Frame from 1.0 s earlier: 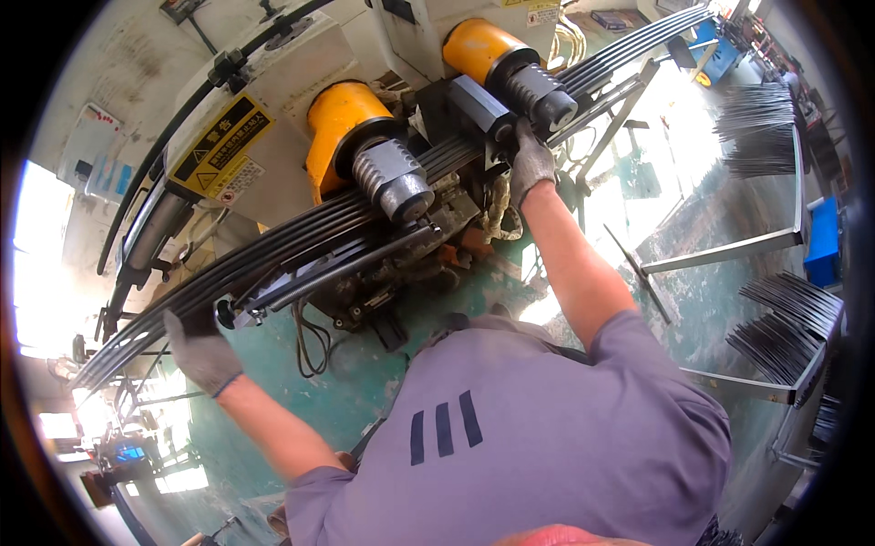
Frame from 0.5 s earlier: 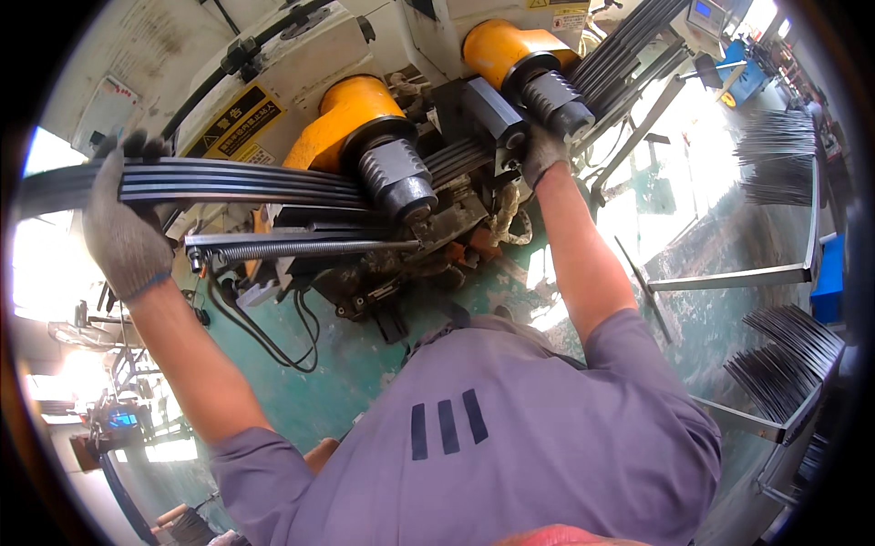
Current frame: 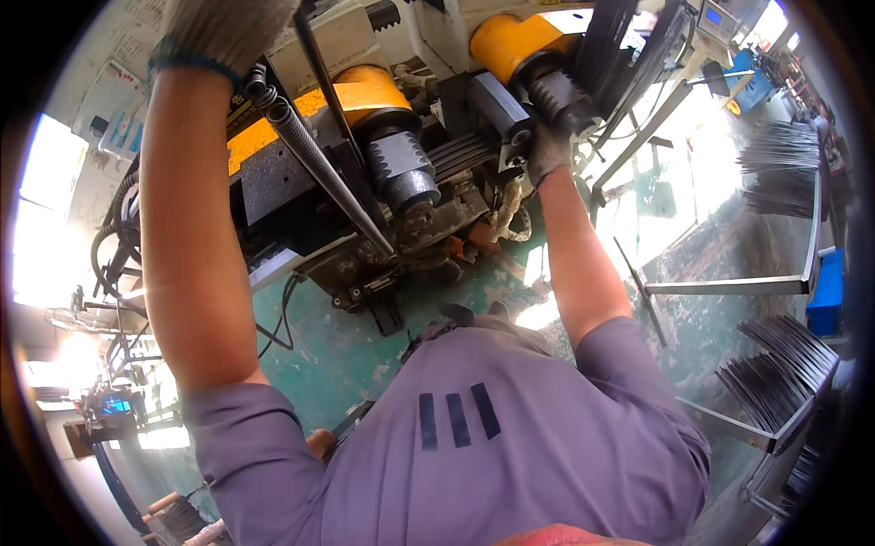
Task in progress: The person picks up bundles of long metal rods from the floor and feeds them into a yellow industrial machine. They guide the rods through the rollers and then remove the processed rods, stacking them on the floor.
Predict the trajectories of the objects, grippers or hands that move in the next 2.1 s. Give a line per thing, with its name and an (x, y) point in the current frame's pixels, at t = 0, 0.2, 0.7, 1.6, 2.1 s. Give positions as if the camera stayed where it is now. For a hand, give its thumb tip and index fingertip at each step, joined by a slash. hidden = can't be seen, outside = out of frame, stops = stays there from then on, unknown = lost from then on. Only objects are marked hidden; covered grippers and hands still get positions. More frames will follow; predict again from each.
right hand: (529, 112)/(527, 103) (526, 109)/(525, 103) (529, 115)/(529, 106) (525, 118)/(521, 100) (519, 135)/(515, 126)

